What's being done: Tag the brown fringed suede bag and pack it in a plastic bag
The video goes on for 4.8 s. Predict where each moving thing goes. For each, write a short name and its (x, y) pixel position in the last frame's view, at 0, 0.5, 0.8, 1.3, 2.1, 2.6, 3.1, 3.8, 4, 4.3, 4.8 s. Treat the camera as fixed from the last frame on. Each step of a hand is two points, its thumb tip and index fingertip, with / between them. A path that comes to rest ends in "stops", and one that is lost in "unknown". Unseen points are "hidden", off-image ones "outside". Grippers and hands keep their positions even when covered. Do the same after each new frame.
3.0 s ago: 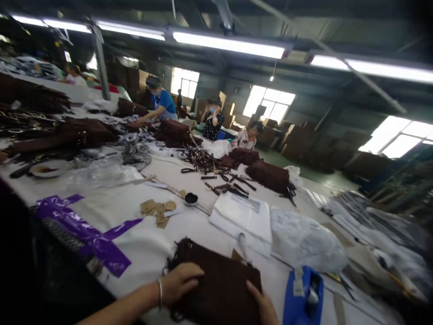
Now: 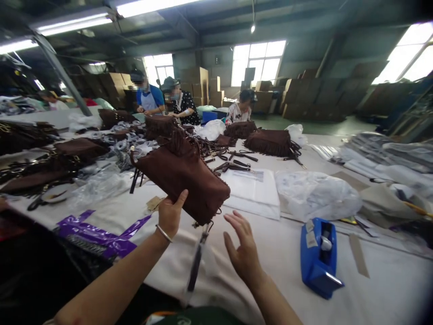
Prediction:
brown fringed suede bag: (183, 176) (136, 170) (223, 178) (239, 241) (246, 246) stops
left hand: (188, 191)/(185, 189) (141, 173)/(139, 176) (204, 212)/(209, 198) (223, 230)/(228, 229) (199, 211)/(202, 208) (185, 273)/(190, 268) (175, 266)/(177, 264) (169, 277)/(171, 277) (171, 273)/(171, 275) (174, 256)/(177, 249) (174, 277)/(174, 273)
right hand: (230, 234)/(229, 216) (228, 233)/(223, 231) (269, 239)/(270, 232) (241, 243)/(236, 228) (226, 250)/(224, 231) (199, 285)/(195, 269) (198, 281)/(202, 281) (174, 294)/(169, 268) (176, 301)/(169, 269) (198, 264)/(193, 254) (200, 275)/(197, 254)

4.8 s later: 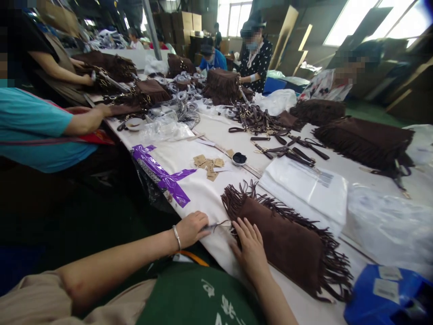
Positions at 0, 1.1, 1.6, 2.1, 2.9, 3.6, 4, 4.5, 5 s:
small white tissue wrap: hidden hidden (219, 243) (227, 238) (223, 245) (215, 251) (212, 252) (209, 259) (213, 258)
left hand: (209, 229)/(209, 226) (187, 192)/(183, 201) (226, 239)/(218, 245) (221, 234)/(225, 231) (219, 246)/(214, 253) (211, 251)/(202, 261) (212, 244)/(198, 264) (208, 254)/(196, 260) (214, 250)/(203, 262)
right hand: (232, 240)/(233, 222) (223, 231)/(221, 218) (233, 241)/(231, 243) (237, 253)/(237, 254) (243, 252)/(246, 251) (233, 238)/(231, 239) (228, 240)/(226, 242) (232, 239)/(230, 238) (229, 240)/(227, 241)

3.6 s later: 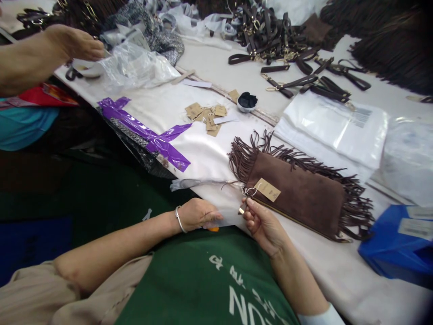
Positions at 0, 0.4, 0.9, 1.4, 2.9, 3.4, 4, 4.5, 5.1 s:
small white tissue wrap: (227, 215) (224, 217) (221, 222) (226, 222) (243, 197) (247, 196) (248, 194) (249, 193) (244, 196)
left hand: (223, 216)/(213, 225) (223, 210)/(209, 229) (219, 219)/(207, 224) (226, 215)/(214, 226) (245, 193)/(241, 201) (246, 198)/(247, 197) (244, 194)/(244, 196) (242, 195)/(243, 199) (238, 211)/(245, 196)
right hand: (249, 200)/(244, 200) (242, 203)/(239, 204) (248, 201)/(243, 200) (244, 203)/(240, 204) (249, 200)/(244, 203) (249, 197)/(244, 197) (250, 175)/(245, 151) (246, 185)/(245, 173) (249, 197)/(243, 198)

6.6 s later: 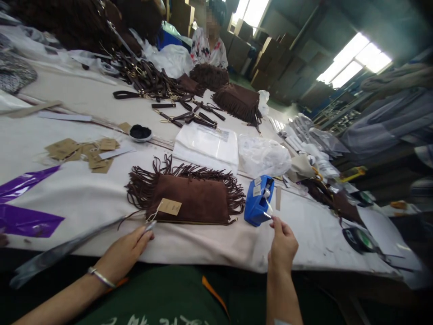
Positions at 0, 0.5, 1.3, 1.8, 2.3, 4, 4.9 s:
small white tissue wrap: (149, 228) (153, 228) (150, 228) (152, 229) (143, 248) (133, 248) (133, 248)
piece of clear tape: (269, 210) (185, 234) (153, 226) hidden hidden hidden hidden
right hand: (272, 215)/(271, 215) (190, 233)/(191, 238) (148, 229)/(154, 233) (153, 236)/(153, 233) (147, 237)/(147, 244) unknown

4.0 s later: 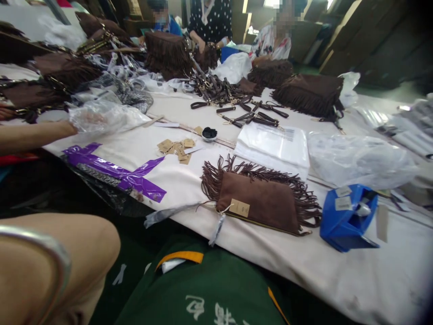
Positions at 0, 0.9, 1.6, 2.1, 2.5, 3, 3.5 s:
brown fringed suede bag: (260, 200) (260, 200) (260, 200) (260, 200) (260, 200) (263, 191) (262, 188)

